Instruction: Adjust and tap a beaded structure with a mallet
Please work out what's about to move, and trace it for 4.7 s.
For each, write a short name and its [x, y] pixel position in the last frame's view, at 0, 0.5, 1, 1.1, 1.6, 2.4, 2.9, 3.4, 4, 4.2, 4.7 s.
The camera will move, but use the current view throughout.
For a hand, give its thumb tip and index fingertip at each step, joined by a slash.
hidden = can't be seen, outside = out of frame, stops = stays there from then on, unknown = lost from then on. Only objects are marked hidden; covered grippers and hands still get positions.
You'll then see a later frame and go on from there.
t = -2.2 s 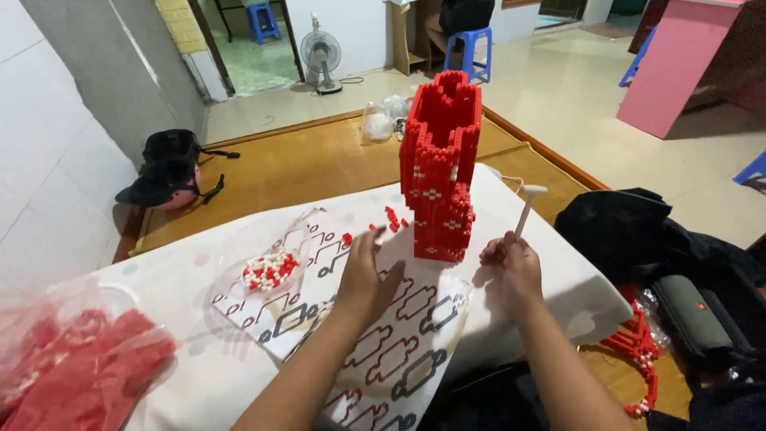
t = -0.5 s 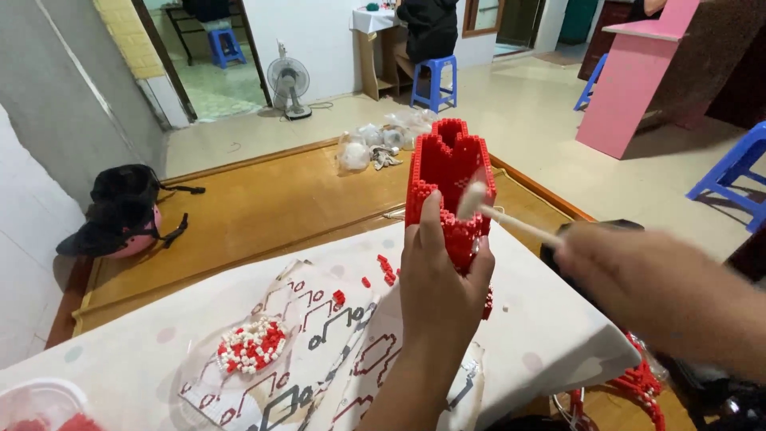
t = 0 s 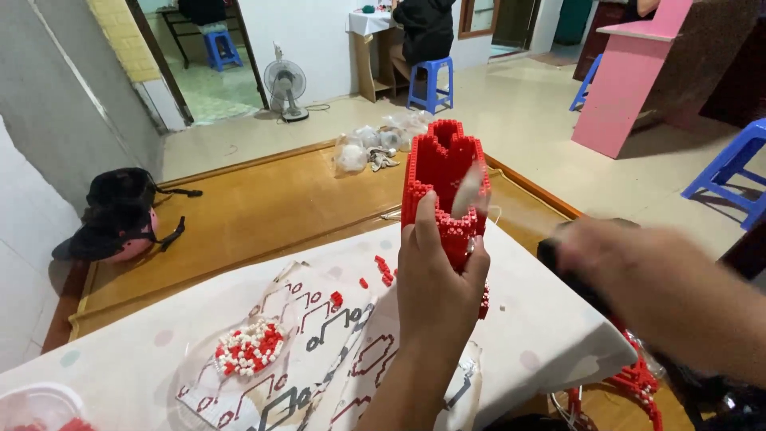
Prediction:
red beaded figure with white flowers: [449, 210] [452, 215] [448, 210] [450, 218] [447, 206] [450, 216] [453, 208] [444, 214] [430, 219] [434, 223] [437, 226]
small wooden mallet: [500, 210] [646, 94] [488, 229] [713, 102] [489, 211] [557, 114] [494, 184] [585, 109] [539, 154] [552, 164] [481, 132]
left hand: [476, 243]/[434, 194] [475, 247]/[432, 196] [477, 249]/[429, 195] [477, 251]/[430, 195] [475, 244]/[429, 191] [477, 248]/[429, 193] [480, 247]/[433, 193] [461, 248]/[425, 191] [401, 248]/[382, 172] [382, 234]/[367, 163] [380, 225]/[388, 180]
right hand: [577, 248]/[591, 274] [596, 237]/[589, 247] [597, 260]/[586, 248] [605, 260]/[612, 276] [568, 253]/[597, 279] [609, 253]/[605, 248] [623, 213]/[601, 219] [604, 173]/[614, 218] [499, 203]/[522, 195] [506, 210]/[515, 201] [540, 178]/[552, 219]

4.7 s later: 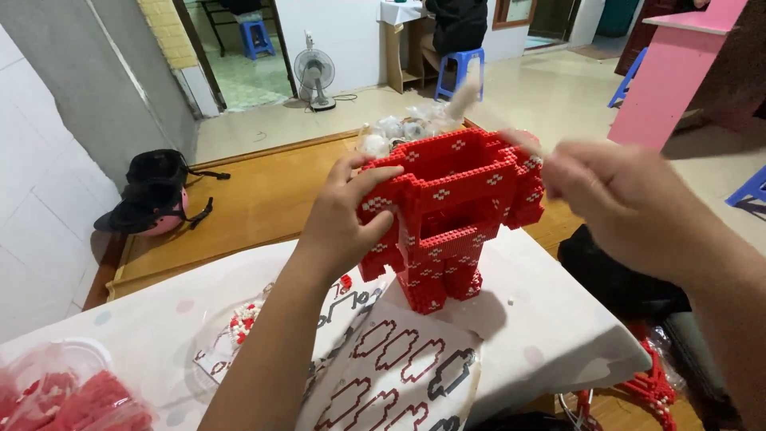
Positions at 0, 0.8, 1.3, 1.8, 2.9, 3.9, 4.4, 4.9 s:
red beaded figure with white flowers: [448, 215] [450, 216] [452, 210] [448, 216] [446, 215] [433, 249] stops
small wooden mallet: [493, 120] [552, 65] [578, 125] [582, 144] [571, 159] [493, 232] [508, 248] [494, 232]
left hand: [389, 210]/[399, 166] [402, 210]/[394, 164] [459, 276]/[441, 211] [502, 237]/[485, 167] [470, 261]/[412, 224] [467, 344]/[393, 279] [466, 333]/[401, 282] [467, 333]/[402, 280]
right hand: [551, 169]/[561, 211] [571, 133]/[569, 181] [564, 171]/[537, 165] [610, 194]/[596, 222] [524, 261]/[557, 236] [506, 319]/[497, 323] [653, 277]/[643, 284] [579, 296]/[624, 332]

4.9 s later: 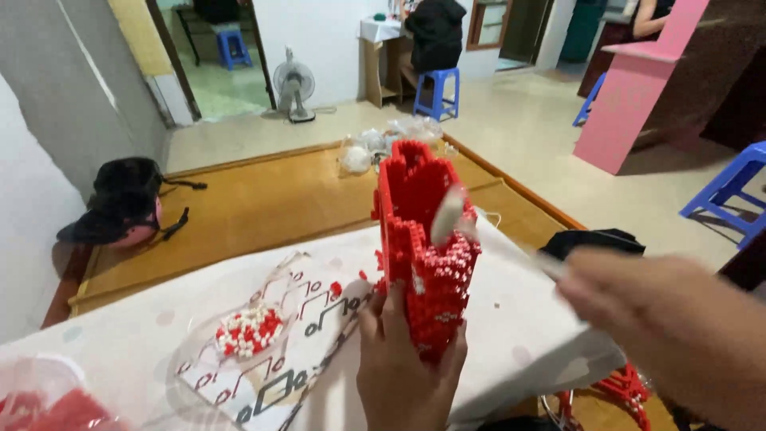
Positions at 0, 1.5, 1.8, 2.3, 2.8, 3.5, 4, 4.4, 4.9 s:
red beaded figure with white flowers: [426, 245] [398, 242] [399, 241] [398, 244] [419, 253] [428, 255] stops
small wooden mallet: [485, 232] [598, 108] [564, 124] [526, 141] [528, 264] [609, 163] [611, 180] [612, 189] [750, 140]
left hand: [462, 329]/[398, 279] [401, 307]/[340, 271] [396, 301]/[351, 273] [388, 316]/[334, 262] [420, 357]/[379, 264] [497, 389]/[450, 339] [492, 328]/[494, 310] [496, 331]/[500, 305] [508, 338]/[498, 302]
right hand: [565, 289]/[607, 322] [604, 184]/[598, 256] [570, 256]/[545, 258] [554, 240]/[556, 281] [524, 319]/[506, 351] [617, 227]/[582, 266] [737, 305]/[702, 289] [720, 298]/[685, 285] [750, 284]/[728, 286]

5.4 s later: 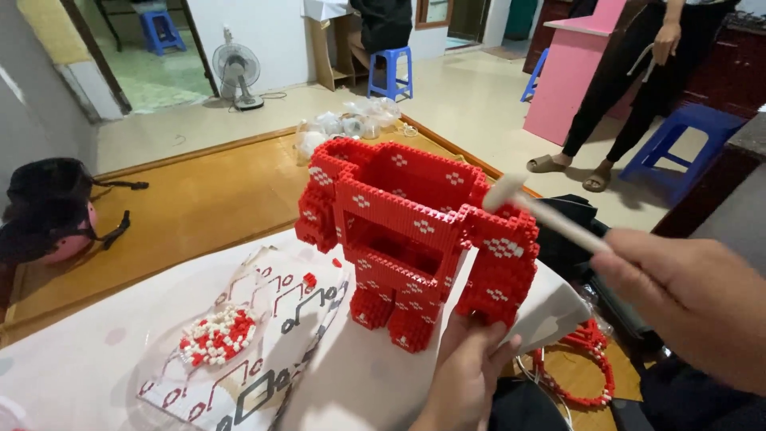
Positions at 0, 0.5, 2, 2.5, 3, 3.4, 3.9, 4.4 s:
red beaded figure with white flowers: [409, 239] [411, 235] [419, 228] [420, 224] [418, 225] [414, 225] [418, 227] [409, 234]
small wooden mallet: [536, 210] [598, 233] [599, 117] [623, 143] [474, 273] [468, 262] [472, 270] [472, 277]
left hand: [498, 320]/[482, 279] [356, 308]/[343, 290] [395, 353]/[400, 326] [391, 346]/[396, 323] [392, 341]/[376, 310] [414, 290]/[387, 253] [401, 288]/[373, 259] [394, 297]/[380, 272]
right hand: [599, 264]/[633, 293] [493, 306]/[531, 291] [589, 207]/[589, 239] [575, 221]/[554, 257] [464, 281]/[449, 277] [446, 289]/[450, 271] [446, 299]/[456, 301] [465, 305]/[476, 320]

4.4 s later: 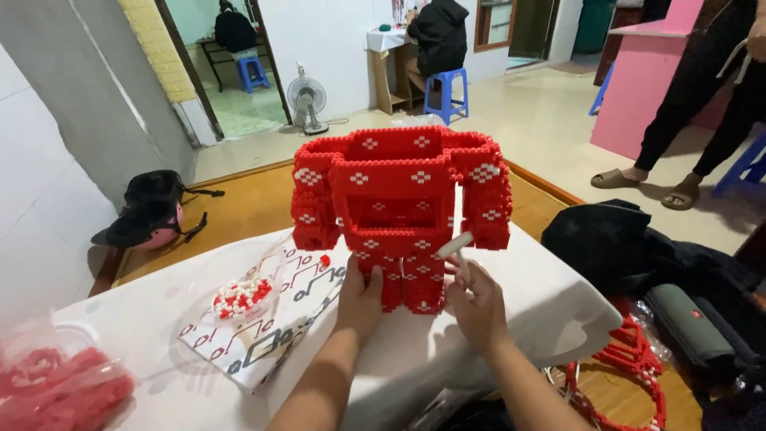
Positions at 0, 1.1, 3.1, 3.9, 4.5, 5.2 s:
red beaded figure with white flowers: [400, 213] [402, 218] [416, 247] [403, 222] [402, 225] [397, 221]
small wooden mallet: [458, 255] [453, 255] [491, 315] [469, 303] [465, 283] [465, 250]
left hand: [378, 267]/[372, 246] [400, 264]/[379, 249] [396, 270]/[395, 256] [382, 262]/[385, 254] [383, 265]/[381, 254] [377, 265]/[376, 253]
right hand: [451, 283]/[460, 297] [433, 276]/[433, 269] [459, 290]/[448, 271] [439, 279]/[461, 303] [438, 278]/[454, 295] [468, 265]/[463, 270]

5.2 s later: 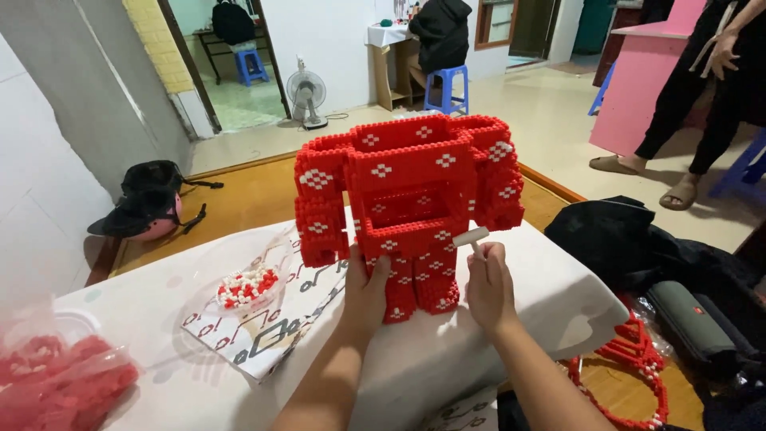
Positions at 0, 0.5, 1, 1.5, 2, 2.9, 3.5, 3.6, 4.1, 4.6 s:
red beaded figure with white flowers: [409, 210] [402, 205] [402, 208] [401, 208] [401, 208] [395, 217] stops
small wooden mallet: [474, 242] [474, 246] [460, 256] [481, 259] [513, 267] [579, 226] [568, 142] [542, 132] [508, 145] [610, 20]
left hand: [388, 255]/[385, 243] [382, 245]/[372, 234] [382, 246]/[373, 233] [382, 245]/[374, 233] [381, 249]/[376, 234] [364, 245]/[367, 238] [467, 314]/[463, 295] [479, 287]/[496, 287] [473, 247]/[496, 252] [473, 247]/[498, 253]
right hand: [477, 257]/[471, 262] [480, 253]/[473, 248] [470, 255]/[470, 244] [463, 252]/[463, 262] [469, 256]/[473, 258] [484, 274]/[521, 267] [618, 180]/[603, 193] [609, 169]/[593, 181] [587, 162]/[600, 175] [613, 139]/[599, 148]

